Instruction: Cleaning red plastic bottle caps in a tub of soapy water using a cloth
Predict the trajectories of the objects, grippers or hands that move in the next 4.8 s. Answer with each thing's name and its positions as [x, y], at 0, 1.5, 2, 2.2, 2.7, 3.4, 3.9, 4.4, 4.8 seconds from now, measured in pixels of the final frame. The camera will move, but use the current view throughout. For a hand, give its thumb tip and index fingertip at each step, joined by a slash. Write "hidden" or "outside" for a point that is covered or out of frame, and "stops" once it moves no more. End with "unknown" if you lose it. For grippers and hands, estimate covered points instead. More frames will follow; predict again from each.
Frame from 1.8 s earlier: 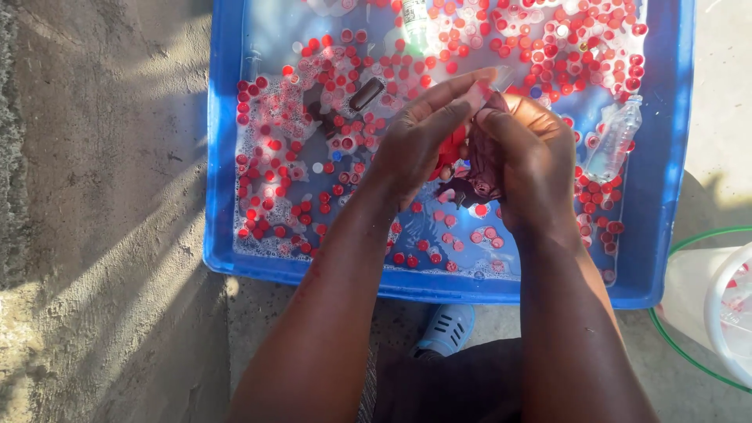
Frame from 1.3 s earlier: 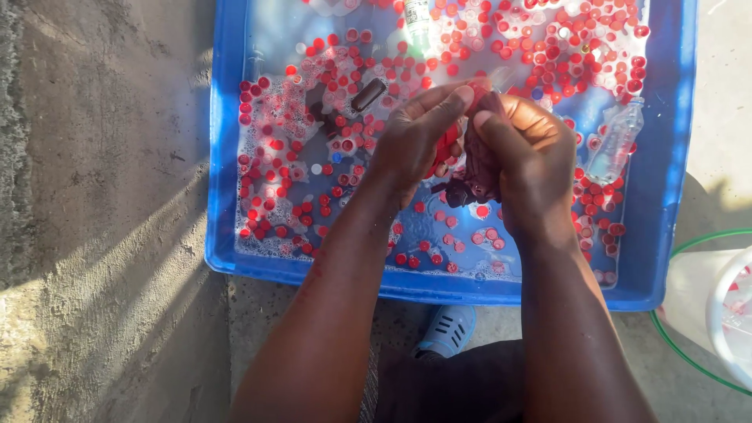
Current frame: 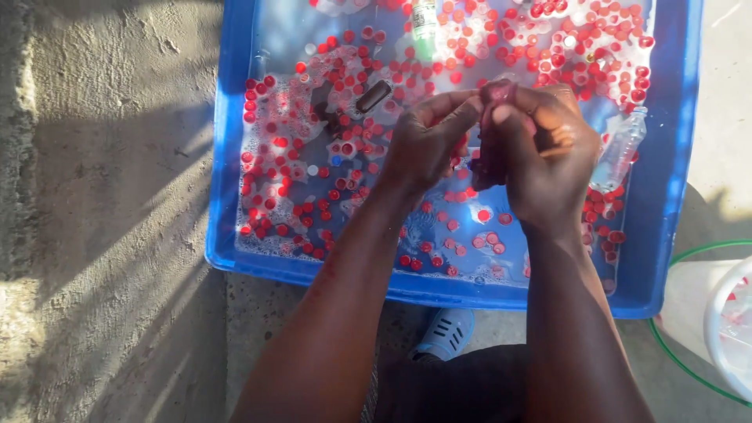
maroon cloth: [492, 135] [499, 129] [494, 129] [491, 147] [509, 141] [510, 130] [519, 124] [520, 124] [512, 176]
handful of red bottle caps: [461, 143] [472, 131] [467, 136] [467, 142] [473, 140] [463, 139] [456, 135] [464, 139] [451, 132]
left hand: [479, 103]/[487, 97] [474, 98]/[488, 116] [464, 98]/[478, 131] [467, 97]/[479, 123] [466, 97]/[488, 115] [460, 101]/[489, 106] [463, 94]/[487, 108] [469, 96]/[502, 94] [446, 90]/[477, 90]
right hand: [506, 105]/[490, 103] [502, 115]/[489, 122] [504, 115]/[489, 121] [491, 122]/[476, 134] [517, 120]/[521, 110] [516, 111]/[507, 108] [527, 116]/[524, 99] [529, 105]/[544, 96] [500, 166]/[507, 135]

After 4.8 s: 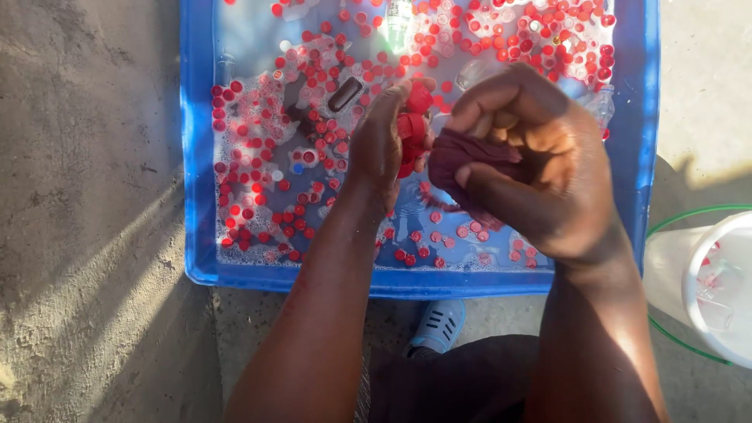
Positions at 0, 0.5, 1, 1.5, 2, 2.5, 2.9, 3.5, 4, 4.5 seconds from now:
maroon cloth: [468, 170] [473, 120] [469, 130] [434, 170] [410, 155] [362, 199] [466, 144] [434, 197] [442, 183] [444, 181]
handful of red bottle caps: [412, 127] [435, 137] [426, 142] [380, 114] [363, 111] [368, 86] [380, 89] [389, 95] [406, 102] [391, 99]
left hand: [402, 86]/[435, 83] [438, 103]/[455, 111] [424, 102]/[449, 122] [362, 76]/[391, 96] [334, 67]/[367, 76] [340, 53]/[362, 71] [359, 58]/[381, 75] [368, 59]/[390, 78] [389, 67]/[406, 84] [374, 66]/[393, 83]
right hand: [453, 161]/[458, 129] [473, 102]/[476, 93] [448, 134]/[439, 122] [438, 173]/[441, 162] [436, 136]/[446, 106] [394, 172]/[398, 170] [441, 163]/[469, 138] [411, 182]/[416, 187] [417, 180]/[431, 169] [437, 194]/[448, 168]

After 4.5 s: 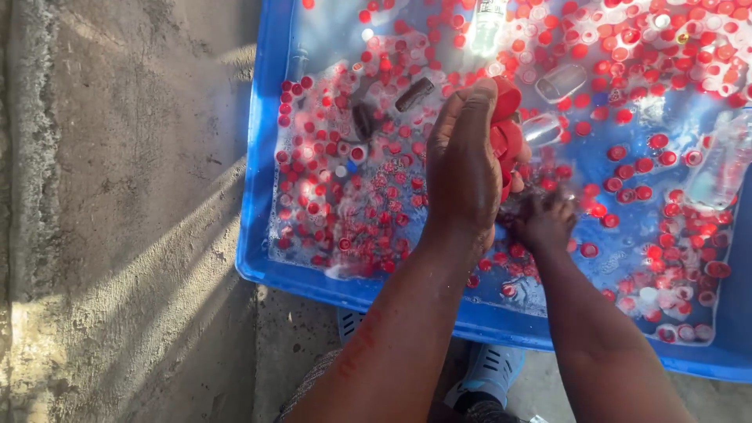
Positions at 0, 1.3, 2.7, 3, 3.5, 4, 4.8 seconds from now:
maroon cloth: [523, 209] [541, 219] outside outside [686, 191] [674, 235] [673, 224]
handful of red bottle caps: [505, 132] hidden [571, 177] [581, 192] [515, 149] [524, 149] [565, 205]
left hand: [491, 88]/[511, 111] [461, 131]/[546, 93] [601, 134]/[600, 125] [612, 156]/[606, 155] [496, 94]/[527, 95] [498, 96]/[524, 80] [620, 151]/[611, 134]
right hand: [511, 223]/[530, 194] outside/[614, 69] [729, 110]/[719, 96] [690, 129]/[693, 114] [578, 162]/[601, 168] [601, 181]/[602, 183] [633, 150]/[618, 164]

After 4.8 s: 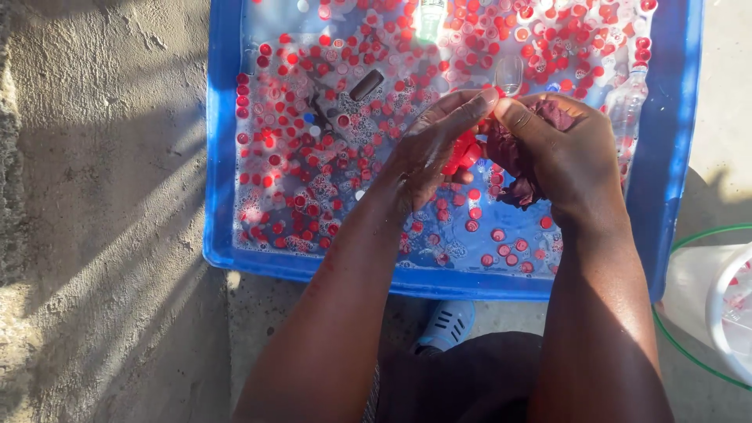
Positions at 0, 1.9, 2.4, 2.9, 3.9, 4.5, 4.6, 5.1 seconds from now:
maroon cloth: [523, 147] [589, 163] [527, 118] [538, 116] [580, 116] [565, 130] [563, 132] [544, 131]
handful of red bottle caps: [466, 147] hidden [468, 145] [483, 144] [480, 143] [481, 136] [477, 137] [474, 157]
left hand: [487, 100]/[496, 97] [482, 133]/[487, 131] [483, 89]/[485, 83] [487, 100]/[487, 104] [485, 98]/[506, 101] [484, 87]/[509, 97] [484, 88]/[508, 98] [490, 102]/[504, 97]
right hand: [502, 103]/[498, 115] [517, 112]/[530, 127] [488, 105]/[502, 95] [507, 98]/[519, 112] [578, 76]/[588, 77] [536, 97]/[535, 97] [539, 101]/[534, 105] [512, 111]/[521, 108]

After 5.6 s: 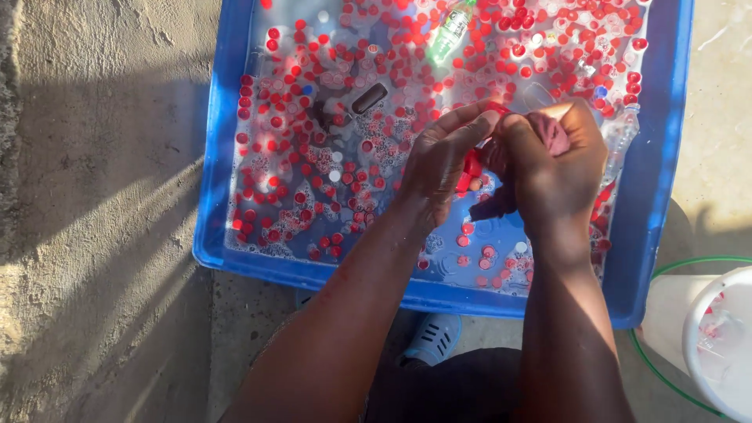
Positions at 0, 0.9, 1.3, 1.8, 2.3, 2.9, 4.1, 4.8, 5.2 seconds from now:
maroon cloth: [529, 147] [522, 145] [540, 136] [525, 149] [540, 136] [532, 139] [526, 150] [542, 141] [550, 139]
handful of red bottle caps: [474, 162] [470, 166] [476, 160] [469, 155] [477, 147] [471, 151] [473, 146] [475, 136] [473, 143]
left hand: [493, 118]/[499, 105] [486, 112]/[485, 102] [487, 117]/[493, 109] [482, 118]/[480, 113] [495, 118]/[489, 112] [473, 108]/[478, 109] [477, 106]/[480, 110] [494, 120]/[497, 117] [498, 129]/[502, 125]
right hand: [511, 116]/[528, 135] [497, 115]/[513, 142] [519, 111]/[536, 133] [488, 137]/[505, 156] [530, 119]/[544, 142] [514, 118]/[523, 140] [495, 135]/[506, 153] [505, 128]/[511, 133] [522, 123]/[528, 127]

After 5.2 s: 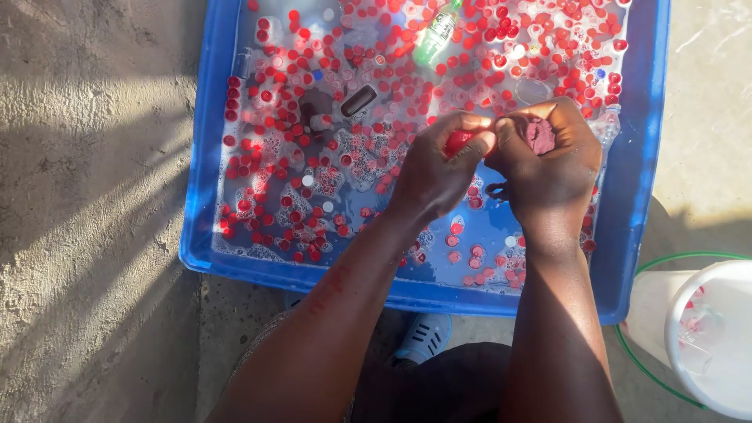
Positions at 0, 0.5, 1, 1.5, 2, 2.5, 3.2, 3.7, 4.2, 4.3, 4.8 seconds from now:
maroon cloth: [536, 139] [511, 145] [523, 145] [539, 140] [538, 134] [547, 147] [517, 142] [507, 145] [522, 138] [506, 141] [522, 137]
handful of red bottle caps: [462, 143] [459, 154] [463, 153] [476, 142] [478, 141] [475, 155] [466, 158] [461, 155] [457, 164] [454, 159] [464, 155]
left hand: [485, 130]/[490, 125] [456, 110]/[460, 118] [457, 109]/[461, 118] [480, 117]/[484, 103] [479, 118]/[484, 101] [473, 117]/[484, 105] [467, 108]/[485, 124] [466, 105]/[486, 112] [471, 105]/[478, 133] [462, 102]/[470, 126] [469, 109]/[475, 128]
right hand: [508, 123]/[514, 127] [485, 140]/[498, 143] [487, 143]/[499, 140] [509, 117]/[508, 114] [519, 125]/[512, 117] [528, 132]/[531, 122] [487, 129]/[487, 121] [475, 133]/[475, 124] [500, 119]/[501, 116] [475, 128]/[474, 123] [486, 125]/[486, 120]

